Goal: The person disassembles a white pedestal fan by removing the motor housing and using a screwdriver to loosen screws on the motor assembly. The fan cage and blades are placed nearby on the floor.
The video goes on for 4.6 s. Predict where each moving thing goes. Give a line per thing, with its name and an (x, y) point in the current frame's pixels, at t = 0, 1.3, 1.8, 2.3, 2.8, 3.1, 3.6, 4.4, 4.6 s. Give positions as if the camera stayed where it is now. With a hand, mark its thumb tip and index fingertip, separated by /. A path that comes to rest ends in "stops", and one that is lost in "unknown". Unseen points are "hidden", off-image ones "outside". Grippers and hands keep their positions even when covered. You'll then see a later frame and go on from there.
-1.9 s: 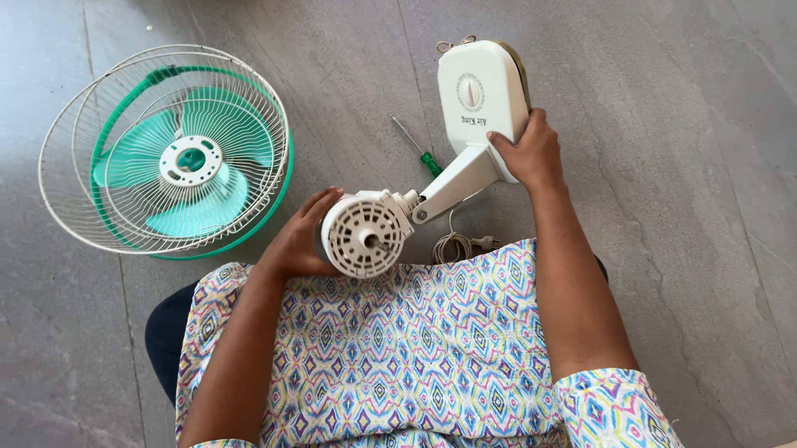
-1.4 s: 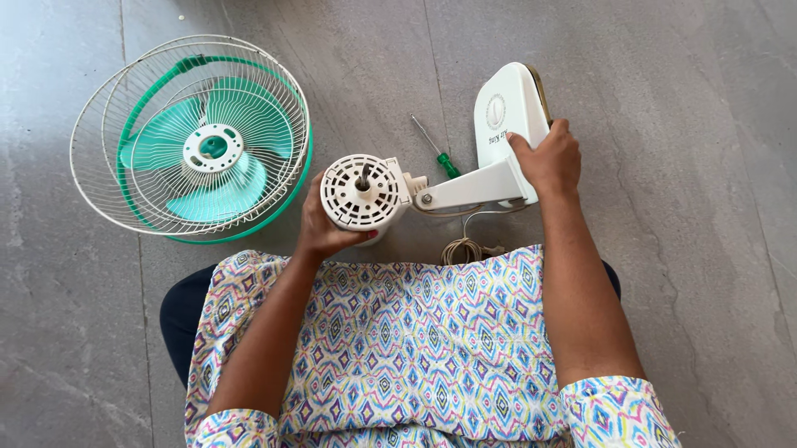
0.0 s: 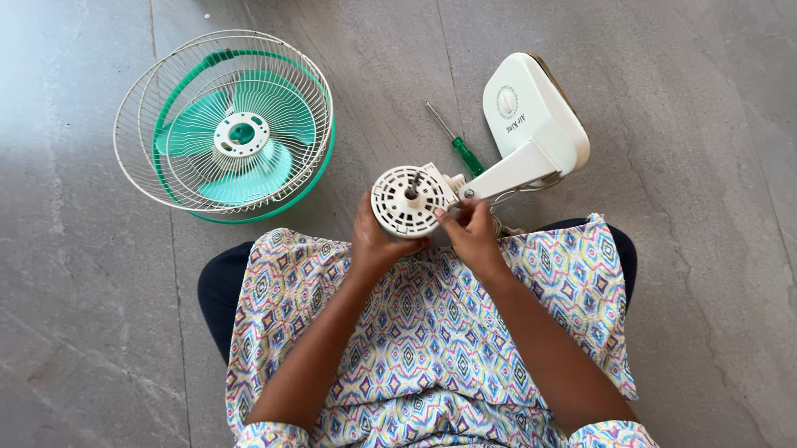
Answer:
left hand: (425, 241)/(373, 188) (390, 173)/(380, 180) (426, 157)/(417, 172) (455, 178)/(426, 184) (456, 177)/(426, 182) (457, 202)/(426, 181) (442, 225)/(429, 192) (438, 224)/(440, 189) (437, 220)/(440, 184)
right hand: (439, 211)/(460, 200) (434, 229)/(451, 212) (425, 231)/(450, 212) (420, 223)/(447, 212) (426, 225)/(445, 213) (453, 225)/(450, 214) (462, 214)/(454, 218) (454, 212)/(448, 216) (452, 214)/(448, 218)

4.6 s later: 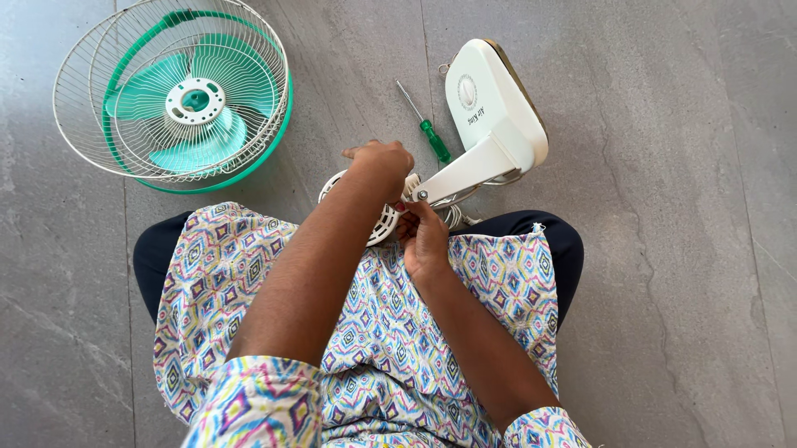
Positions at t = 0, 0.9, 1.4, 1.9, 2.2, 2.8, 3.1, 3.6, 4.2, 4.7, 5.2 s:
white fan body with motor housing and base: (455, 177) (453, 181) (450, 176) (454, 178) (450, 177) (455, 178) (454, 175) (453, 178) (469, 205) stops
left hand: (395, 208)/(404, 171) (393, 216)/(394, 181) (390, 210)/(396, 155) (397, 201)/(401, 179) (385, 232)/(389, 203) (386, 256)/(390, 224) (378, 252)/(387, 223) (392, 225)/(394, 207) (401, 206)/(415, 162) (392, 228)/(394, 190) (391, 226)/(393, 189)
right hand: (414, 203)/(410, 207) (417, 204)/(410, 206) (410, 201)/(405, 200) (405, 208)/(400, 199) (412, 207)/(406, 197) (392, 215)/(402, 195) (398, 214)/(403, 196) (399, 221)/(406, 206) (392, 229)/(404, 210) (402, 233)/(402, 213) (403, 228)/(407, 213)

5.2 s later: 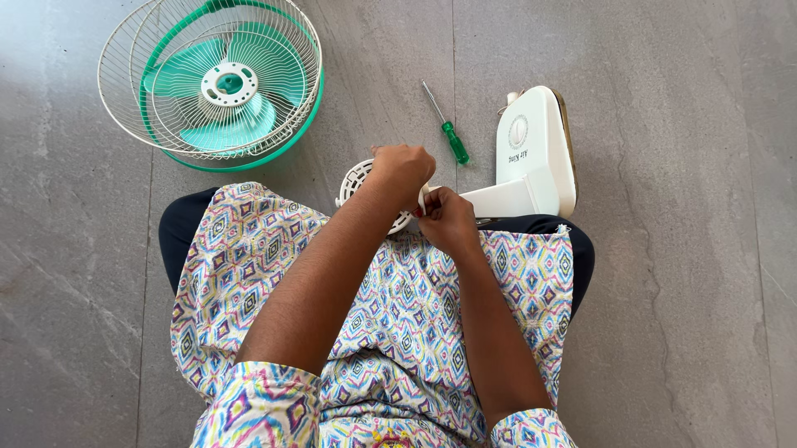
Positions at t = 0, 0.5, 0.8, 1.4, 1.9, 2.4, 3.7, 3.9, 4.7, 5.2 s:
left hand: (409, 216)/(414, 180) (409, 214)/(415, 182) (429, 178)/(414, 172) (415, 174)/(416, 173) (402, 195)/(418, 178) (406, 201)/(419, 182) stops
right hand: (420, 219)/(425, 205) (415, 224)/(425, 206) (416, 226)/(425, 206) (395, 218)/(425, 212) (396, 219)/(424, 211) (397, 221)/(421, 211) (413, 249)/(431, 218) (415, 240)/(431, 215) (401, 221)/(429, 220) (399, 216)/(421, 210)

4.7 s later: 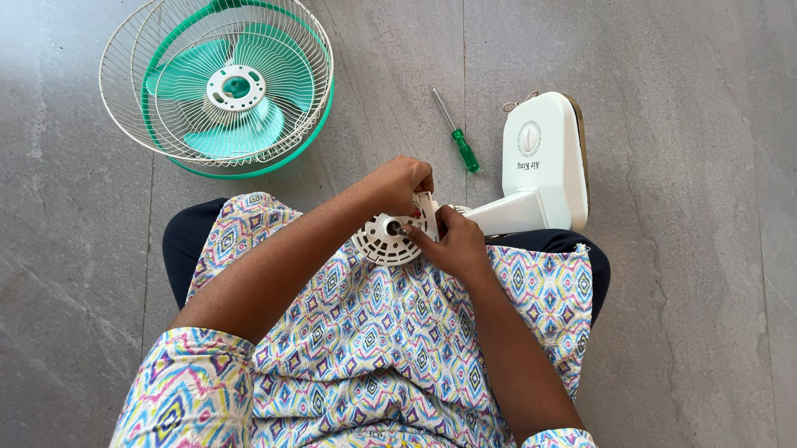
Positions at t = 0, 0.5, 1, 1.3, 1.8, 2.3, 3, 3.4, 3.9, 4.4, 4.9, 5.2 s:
white fan body with motor housing and base: (497, 217) (495, 216) (494, 214) (493, 212) (492, 210) (492, 212) (493, 210) (491, 207) (487, 208) (482, 207) (471, 188) (466, 170)
left hand: (412, 215)/(422, 192) (408, 213)/(422, 191) (409, 217)/(425, 197) (405, 216)/(424, 196) (405, 214)/(423, 195) (406, 215)/(423, 193) (385, 225)/(370, 195) (383, 228)/(369, 201) (365, 237)/(346, 218) (366, 240)/(346, 227) (350, 217)/(345, 197) (349, 188)/(344, 172)
right hand: (406, 233)/(434, 232) (404, 229)/(426, 221) (411, 226)/(426, 221) (404, 231)/(427, 224) (402, 230)/(427, 223) (402, 234)/(425, 225) (401, 236)/(429, 229) (397, 236)/(424, 226) (398, 235)/(425, 227) (397, 236)/(426, 229) (390, 215)/(416, 206) (389, 189)/(410, 177)

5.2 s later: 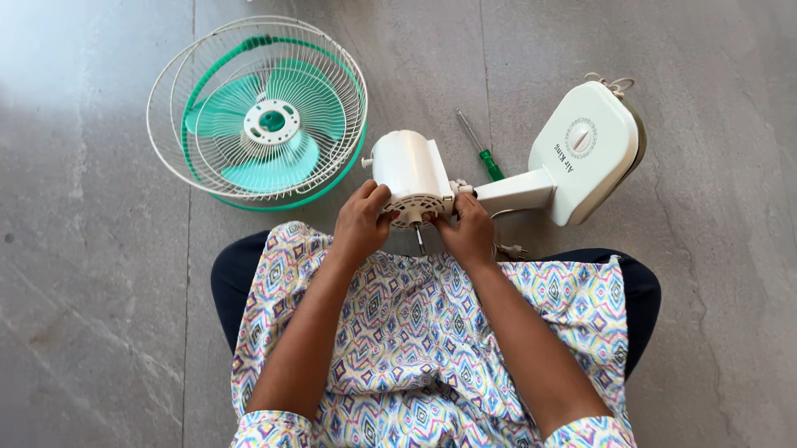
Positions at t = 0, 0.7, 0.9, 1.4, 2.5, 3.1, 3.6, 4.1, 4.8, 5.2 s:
white fan body with motor housing and base: (504, 194) (500, 179) (502, 177) (500, 181) (502, 179) (504, 185) (503, 188) (504, 189) (506, 188) (510, 185)
left hand: (389, 215)/(385, 200) (390, 208)/(385, 198) (391, 206)/(385, 194) (408, 213)/(402, 194) (407, 205)/(410, 196) (411, 199)/(409, 192) (385, 194)/(376, 194) (384, 187)/(383, 199) (393, 194)/(387, 189) (403, 181)/(386, 178)
right hand: (426, 214)/(446, 202) (427, 213)/(442, 195) (423, 215)/(442, 197) (424, 208)/(441, 203) (443, 192)/(443, 208) (447, 194)/(443, 205) (448, 194)/(444, 205) (443, 196)/(448, 210) (449, 195)/(451, 206) (442, 196)/(452, 209)

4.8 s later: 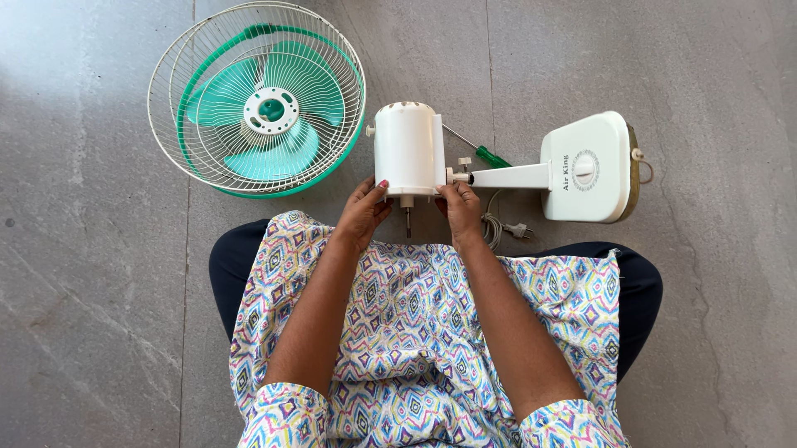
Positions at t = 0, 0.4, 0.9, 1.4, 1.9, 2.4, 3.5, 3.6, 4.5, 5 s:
white fan body with motor housing and base: (501, 178) (504, 175) (504, 181) (503, 182) (514, 184) (522, 162) (523, 158) (523, 158) stops
left hand: (385, 183)/(380, 178) (394, 171)/(379, 166) (433, 165)/(367, 147) (412, 167)/(379, 171) (406, 188)/(390, 178) (428, 203)/(403, 164) (439, 219)/(416, 168) (438, 219)/(417, 172) (440, 229)/(402, 172) (439, 228)/(398, 172)
right hand: (442, 185)/(444, 196) (434, 186)/(445, 198) (426, 199)/(450, 205) (432, 201)/(447, 197) (433, 166)/(465, 147) (426, 182)/(453, 126) (426, 217)/(474, 144) (431, 222)/(472, 149) (440, 230)/(472, 152) (438, 228)/(474, 155)

